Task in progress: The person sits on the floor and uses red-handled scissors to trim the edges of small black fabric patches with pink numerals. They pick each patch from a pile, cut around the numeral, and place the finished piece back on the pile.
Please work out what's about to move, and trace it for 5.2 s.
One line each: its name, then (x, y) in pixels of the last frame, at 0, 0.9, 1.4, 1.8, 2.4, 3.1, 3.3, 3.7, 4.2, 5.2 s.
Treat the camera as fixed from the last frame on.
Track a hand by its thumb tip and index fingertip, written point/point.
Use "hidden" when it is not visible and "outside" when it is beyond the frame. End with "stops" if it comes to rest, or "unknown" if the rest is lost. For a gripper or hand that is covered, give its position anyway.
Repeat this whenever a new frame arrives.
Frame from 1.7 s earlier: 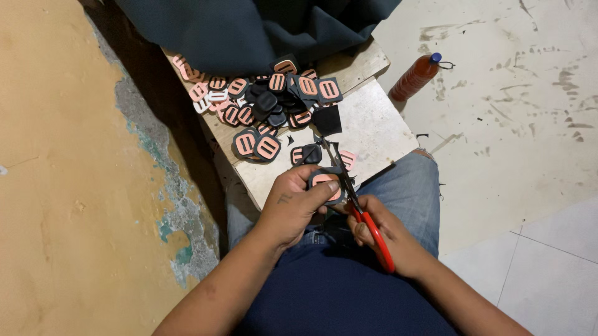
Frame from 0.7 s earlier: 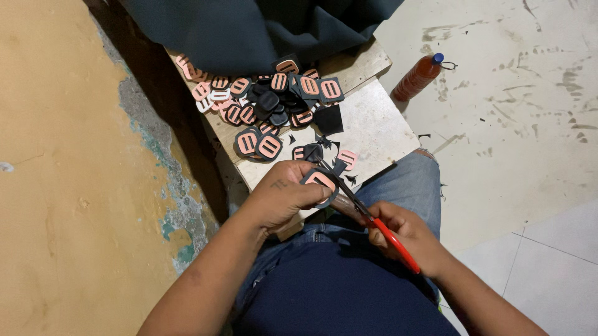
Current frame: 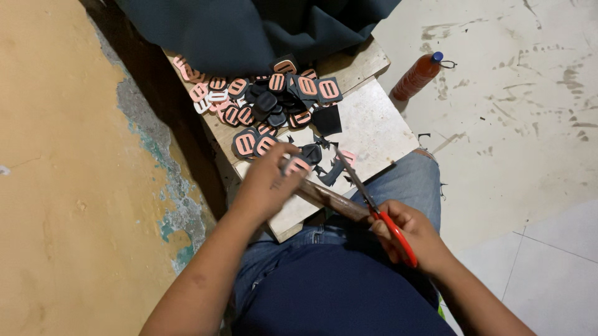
red-handled scissors: (376, 213) (356, 204) (377, 185) (376, 185) (384, 172) (352, 201) (356, 202) (358, 205) (357, 203) (364, 209)
black patch with pink numeral: (296, 167) (278, 162) (267, 159) stops
black patch with pink numeral: (327, 119) (327, 119) (332, 119) (331, 132) (347, 180) (319, 171) (316, 170) (311, 173) (324, 174) (325, 183)
left hand: (303, 176)/(294, 157) (317, 94)/(315, 79) (329, 134)/(330, 108) (324, 132)/(329, 123) (345, 181)/(352, 177) (317, 169)/(327, 167) (316, 166)/(327, 163) (321, 178)/(323, 167) (331, 183)/(337, 175) (329, 186)/(332, 171)
right hand: (374, 222)/(372, 224) (385, 199)/(333, 222) (394, 186)/(358, 196) (388, 190)/(358, 197) (357, 194)/(359, 186) (351, 212)/(342, 208) (355, 212)/(347, 213) (358, 216)/(349, 214) (352, 215)/(348, 209) (363, 223)/(356, 214)

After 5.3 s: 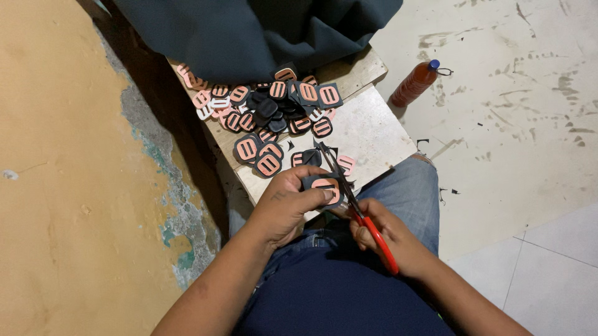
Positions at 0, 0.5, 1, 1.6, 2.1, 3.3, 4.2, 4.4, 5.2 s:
red-handled scissors: (361, 214) (364, 219) (373, 222) (362, 220) (359, 216) (372, 228) (354, 209) (353, 206) (357, 205)
black patch with pink numeral: (308, 91) (308, 91) (308, 91) (308, 91) (308, 91) (308, 91) (308, 91) (305, 94) (294, 103)
left hand: (328, 193)/(332, 178) (324, 196)/(333, 184) (319, 201)/(320, 189) (322, 191)/(325, 180) (332, 195)/(337, 191) (326, 200)/(323, 186) (327, 145)/(326, 133) (323, 105)/(325, 93) (302, 103)/(304, 81)
right hand: (356, 227)/(350, 219) (363, 233)/(357, 227) (374, 238)/(376, 235) (361, 234)/(354, 225) (354, 228)/(346, 218) (373, 245)/(373, 240) (385, 210)/(334, 227) (379, 202)/(333, 225) (368, 209)/(336, 222)

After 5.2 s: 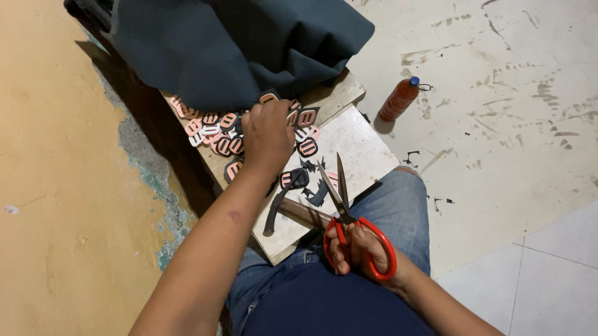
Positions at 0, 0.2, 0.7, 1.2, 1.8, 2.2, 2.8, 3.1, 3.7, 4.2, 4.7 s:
red-handled scissors: (346, 218) (343, 218) (353, 203) (350, 194) (358, 188) (356, 184) (334, 216) (337, 216) (353, 228) (343, 235) (341, 220)
black patch with pink numeral: (281, 125) (279, 127) (321, 222) (316, 230) (289, 203) (288, 201) (301, 193) (301, 195) (298, 202) (285, 181) (308, 200)
black patch with pink numeral: (306, 118) (309, 138) (316, 189) (322, 242) (321, 211) (324, 177) stops
left hand: (288, 124)/(289, 104) (282, 136)/(275, 116) (316, 222)/(318, 207) (309, 226)/(315, 211) (283, 205)/(283, 199) (286, 198)/(288, 194) (298, 190)/(305, 190) (300, 191)/(306, 191) (302, 200)/(309, 201) (287, 179)/(287, 173) (312, 198)/(318, 196)
right hand: (357, 222)/(327, 236) (353, 223)/(326, 236) (333, 236)/(337, 206) (333, 228)/(330, 207) (337, 213)/(346, 199) (348, 200)/(352, 188) (331, 229)/(326, 221) (336, 230)/(329, 224) (354, 245)/(353, 241) (346, 248)/(334, 240) (340, 231)/(331, 229)

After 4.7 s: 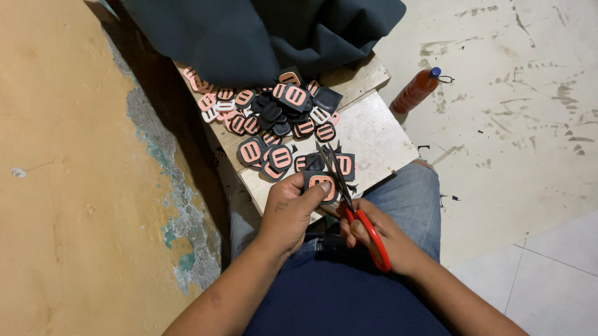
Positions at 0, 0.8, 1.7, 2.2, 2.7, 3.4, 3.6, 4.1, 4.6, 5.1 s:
red-handled scissors: (352, 210) (358, 215) (365, 222) (360, 223) (359, 223) (367, 228) (373, 229) (371, 197) (351, 221) (355, 224)
black patch with pink numeral: (320, 188) (323, 191) (317, 194) (319, 199) (319, 203) (313, 210) (311, 212) (338, 218) (319, 195) (317, 199)
left hand: (326, 185)/(332, 184) (329, 189)/(335, 187) (322, 194)/(329, 190) (326, 200)/(327, 186) (328, 203)/(330, 194) (320, 212)/(327, 202) (318, 218)/(320, 205) (343, 228)/(348, 215) (323, 197)/(327, 188) (320, 201)/(328, 191)
right hand: (351, 221)/(341, 218) (358, 231)/(346, 220) (364, 237)/(358, 231) (358, 233)/(354, 233) (355, 238)/(350, 229) (367, 248)/(370, 241) (379, 243)/(381, 243) (354, 229)/(359, 210) (350, 235)/(343, 227) (358, 238)/(345, 230)

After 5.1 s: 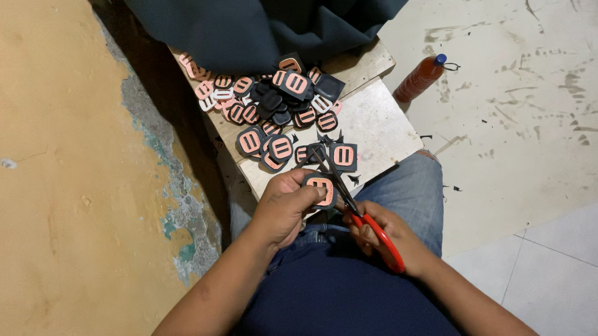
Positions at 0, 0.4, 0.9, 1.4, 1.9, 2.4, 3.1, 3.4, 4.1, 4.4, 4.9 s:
red-handled scissors: (358, 216) (368, 220) (371, 215) (353, 213) (368, 206) (376, 191) (350, 151) (353, 149) (363, 184) (353, 192) (357, 191)
black patch with pink numeral: (320, 190) (317, 195) (290, 167) (277, 140) stops
black patch with pink numeral: (344, 156) (344, 156) (344, 156) (344, 156) (344, 156) (344, 156) (344, 156) (344, 156) (318, 157) (323, 156) (328, 162)
left hand: (322, 192)/(330, 182) (318, 196)/(328, 189) (296, 168)/(296, 152) (339, 190)/(339, 160) (294, 177)/(300, 177) (372, 303)/(369, 282) outside unknown
right hand: (361, 230)/(348, 221) (368, 233)/(364, 231) (369, 228)/(368, 227) (372, 231)/(341, 226) (392, 213)/(350, 222) (370, 216)/(363, 204) (356, 172)/(360, 142) (357, 170)/(362, 145) (355, 199)/(353, 189) (347, 209)/(343, 201) (355, 200)/(350, 204)

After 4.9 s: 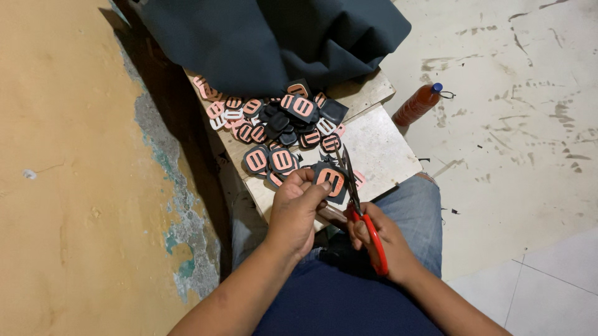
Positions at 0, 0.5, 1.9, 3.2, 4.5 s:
red-handled scissors: (358, 211) (370, 223) (373, 229) (361, 227) (365, 231)
black patch with pink numeral: (330, 182) (327, 185) (323, 193) (330, 204) (318, 181)
left hand: (326, 184)/(323, 175) (322, 186)/(320, 173) (319, 189)/(319, 176) (332, 199)/(322, 180) (322, 189)/(324, 180)
right hand: (356, 220)/(350, 223) (369, 234)/(364, 236) (370, 242)/(368, 240) (356, 239)/(350, 229) (363, 246)/(356, 239)

